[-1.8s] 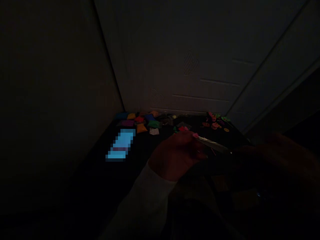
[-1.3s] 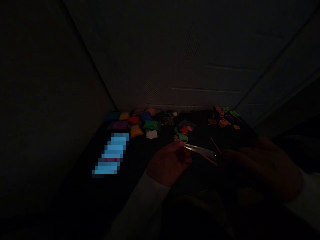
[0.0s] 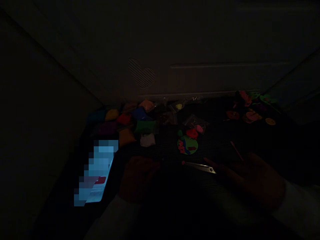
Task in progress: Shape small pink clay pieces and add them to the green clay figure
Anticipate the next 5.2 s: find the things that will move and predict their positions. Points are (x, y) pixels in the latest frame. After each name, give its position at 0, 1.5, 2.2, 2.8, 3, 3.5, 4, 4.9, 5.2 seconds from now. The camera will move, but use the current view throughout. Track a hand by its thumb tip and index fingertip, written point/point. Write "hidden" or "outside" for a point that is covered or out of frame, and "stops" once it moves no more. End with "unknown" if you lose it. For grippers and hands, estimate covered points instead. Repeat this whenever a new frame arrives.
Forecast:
metal scissors with dark handles: (211, 170) (207, 186) (202, 187) (186, 211) stops
small pink clay piece: (183, 163) (178, 167) (176, 166) (174, 170) stops
tiny pink clay bit: hidden hidden (156, 164) (156, 163) (155, 164) (157, 166) (163, 166) (154, 174) (154, 174)
left hand: (159, 169)/(161, 165) (156, 168)/(154, 162) (152, 169)/(152, 165) (152, 169)/(152, 164) (153, 169)/(153, 164) (152, 174)/(152, 167) (161, 177)/(160, 169) (149, 179)/(150, 172) (150, 179)/(150, 173)
right hand: (233, 172)/(213, 162) (226, 191)/(214, 182) (218, 195)/(208, 188) (208, 166)/(204, 164) (207, 166)/(205, 165) (230, 174)/(217, 161) (226, 200)/(233, 198) (175, 198)/(178, 190) (184, 211)/(181, 188)

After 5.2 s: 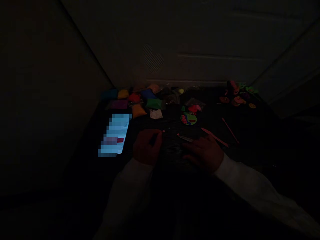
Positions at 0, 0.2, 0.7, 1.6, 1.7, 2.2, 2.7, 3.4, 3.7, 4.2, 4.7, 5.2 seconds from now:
right hand: (186, 158)/(183, 146) (188, 161)/(183, 149) (183, 163)/(179, 151) (180, 152)/(182, 151) (183, 152)/(183, 151) (194, 147)/(190, 144) (190, 151)/(191, 148) (185, 154)/(183, 151) (181, 156)/(183, 150) (186, 164)/(181, 153) (187, 167)/(182, 154) (192, 159)/(185, 149)

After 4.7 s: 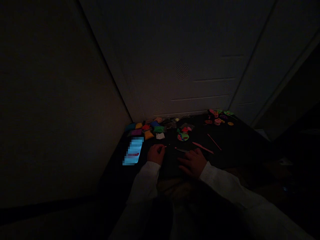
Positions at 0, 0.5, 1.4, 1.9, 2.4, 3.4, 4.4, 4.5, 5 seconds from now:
right hand: (182, 168)/(178, 160) (186, 163)/(181, 157) (185, 168)/(179, 162) (183, 164)/(180, 162) (183, 162)/(182, 159) (182, 167)/(177, 161) (187, 164)/(180, 157) (186, 165)/(180, 159) (184, 165)/(179, 160)

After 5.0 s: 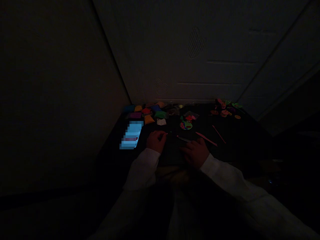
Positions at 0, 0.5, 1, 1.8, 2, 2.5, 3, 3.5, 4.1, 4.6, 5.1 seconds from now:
left hand: (166, 135)/(166, 134) (165, 135)/(166, 134) (165, 134)/(166, 134) (165, 135)/(166, 134) (165, 134)/(166, 134) (166, 135)/(166, 134) (166, 135)/(167, 135) (166, 135)/(166, 135) (166, 135)/(167, 135) (166, 135)/(166, 134) (160, 135)/(158, 131)
right hand: (185, 154)/(180, 149) (185, 154)/(180, 149) (183, 152)/(181, 146) (183, 151)/(181, 150) (184, 151)/(182, 150) (184, 148)/(182, 147) (184, 149)/(183, 147) (184, 145)/(183, 145) (188, 144)/(187, 144) (187, 148)/(186, 148) (189, 147)/(188, 146)

